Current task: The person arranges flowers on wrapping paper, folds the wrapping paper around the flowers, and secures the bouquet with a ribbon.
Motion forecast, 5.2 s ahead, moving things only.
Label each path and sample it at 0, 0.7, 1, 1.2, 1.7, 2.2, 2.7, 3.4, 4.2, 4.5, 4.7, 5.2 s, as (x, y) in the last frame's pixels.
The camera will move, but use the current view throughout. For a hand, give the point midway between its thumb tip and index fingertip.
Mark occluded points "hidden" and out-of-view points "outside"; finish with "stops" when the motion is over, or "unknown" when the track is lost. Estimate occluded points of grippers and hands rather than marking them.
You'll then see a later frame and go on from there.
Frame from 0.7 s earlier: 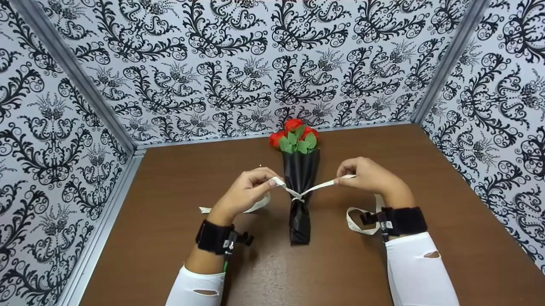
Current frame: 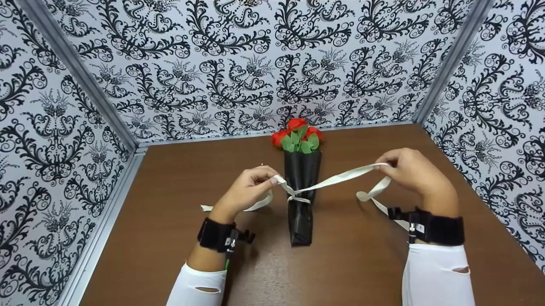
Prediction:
left hand: (282, 184) (282, 185) (283, 186) (282, 186) (282, 187) (280, 187) (281, 187) (297, 194) (302, 178) (298, 182) (291, 172) (281, 168)
right hand: (378, 170) (375, 153) (375, 146) (370, 138) (350, 132) (370, 142) (366, 159) (306, 174) (310, 196) (315, 198) (323, 196) (323, 188)

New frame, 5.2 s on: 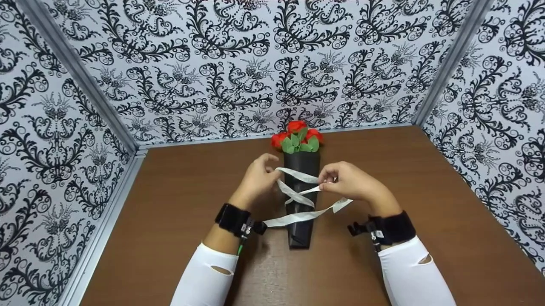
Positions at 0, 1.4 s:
left hand: (280, 170) (210, 166)

